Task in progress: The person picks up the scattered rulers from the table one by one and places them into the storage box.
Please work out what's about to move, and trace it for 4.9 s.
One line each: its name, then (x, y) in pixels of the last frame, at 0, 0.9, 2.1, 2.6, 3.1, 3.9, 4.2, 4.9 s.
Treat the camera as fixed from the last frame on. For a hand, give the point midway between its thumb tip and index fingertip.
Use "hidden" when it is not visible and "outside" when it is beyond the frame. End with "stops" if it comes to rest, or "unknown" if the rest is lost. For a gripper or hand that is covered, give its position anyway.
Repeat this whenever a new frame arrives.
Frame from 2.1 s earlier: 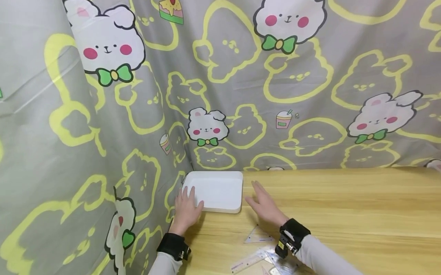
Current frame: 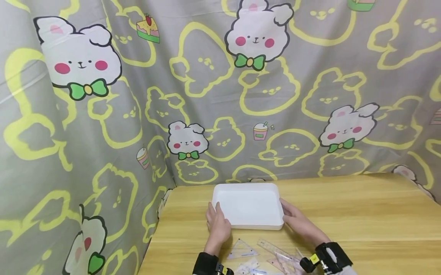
white plastic storage tray: (247, 205) (260, 202) stops
clear straight ruler: (276, 251) (276, 251) (276, 250) (272, 249) (269, 238) (270, 225) (270, 220) (271, 211)
left hand: (226, 212) (242, 205) (273, 249) (270, 251) (264, 237) (264, 225) (262, 220) (264, 206)
right hand: (285, 208) (299, 204) (283, 248) (278, 251) (283, 242) (289, 225) (289, 220) (291, 208)

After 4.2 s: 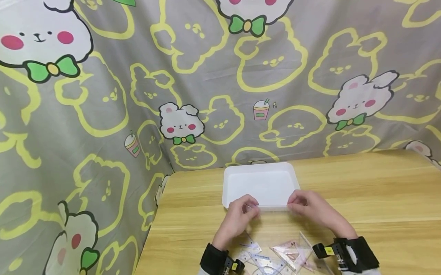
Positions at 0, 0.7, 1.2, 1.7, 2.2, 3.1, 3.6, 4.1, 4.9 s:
clear straight ruler: (273, 209) (274, 198) (272, 199) (273, 203) (274, 207) stops
left hand: (265, 209) (266, 194) (263, 198) (266, 204) (266, 203) (247, 230) (248, 240) stops
right hand: (293, 207) (295, 195) (290, 198) (292, 202) (291, 200) (256, 225) (254, 239) stops

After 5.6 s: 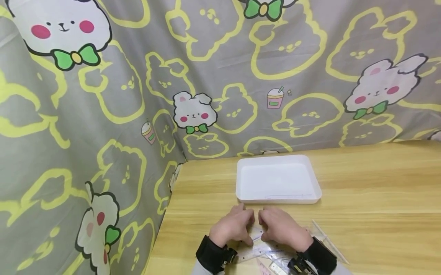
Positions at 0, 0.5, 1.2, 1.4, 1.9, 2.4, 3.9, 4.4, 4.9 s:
clear set square with blue markings: (256, 233) (255, 234) (255, 235) (254, 234) (253, 235) (254, 232) (256, 226) (257, 226) (260, 220)
left hand: (256, 237) (254, 236) (255, 238) (253, 236) (253, 234) (258, 226) (260, 228) (260, 229) (262, 225)
right hand: (268, 235) (266, 236) (262, 236) (262, 235) (265, 232) (264, 236) (265, 231) (265, 232) (268, 224)

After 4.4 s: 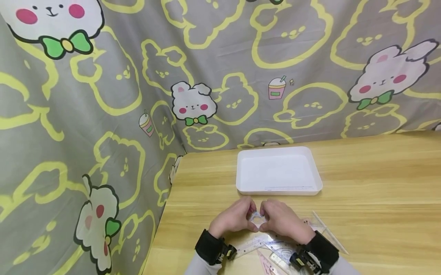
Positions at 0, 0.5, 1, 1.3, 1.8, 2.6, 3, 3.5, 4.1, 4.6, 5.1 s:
clear set square with blue markings: (258, 218) (260, 213) (270, 193) (280, 182) (293, 174) (299, 171) stops
left hand: (261, 222) (263, 217) (271, 195) (281, 179) (287, 164) (292, 164) (294, 166) (296, 165) (304, 190) (310, 230) (311, 231)
right hand: (266, 225) (269, 217) (281, 198) (293, 185) (307, 173) (316, 167) (313, 167) (314, 167) (313, 203) (315, 226) (313, 228)

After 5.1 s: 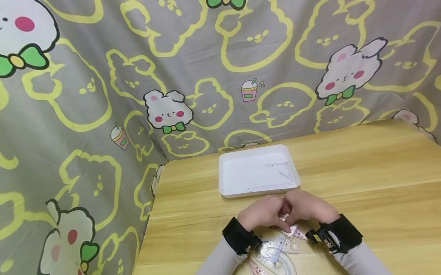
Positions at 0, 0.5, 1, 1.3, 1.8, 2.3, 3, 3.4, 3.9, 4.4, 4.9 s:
clear set square: (285, 223) (284, 218) (281, 213) (277, 204) (273, 186) (270, 173) (268, 175) (268, 175) (271, 174) stops
left hand: (292, 227) (289, 219) (283, 213) (278, 191) (270, 173) (268, 159) (265, 164) (265, 170) (268, 170) (271, 172) (272, 172)
right hand: (293, 223) (292, 216) (291, 212) (290, 201) (285, 186) (281, 168) (279, 172) stops

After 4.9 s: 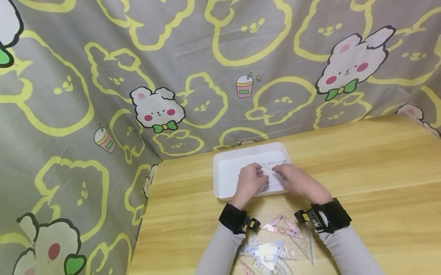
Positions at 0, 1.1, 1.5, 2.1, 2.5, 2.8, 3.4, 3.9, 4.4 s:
pink set square: (282, 226) (285, 225) (285, 229) (276, 211) (271, 206) (262, 180) (252, 169) (258, 169) (254, 172)
left hand: (269, 173) (289, 223) (288, 233) (277, 212) (271, 205) (259, 187) (244, 160) (252, 159) (248, 165)
right hand: (280, 174) (290, 203) (290, 205) (286, 217) (282, 208) (272, 182) (258, 166) (268, 160) (265, 162)

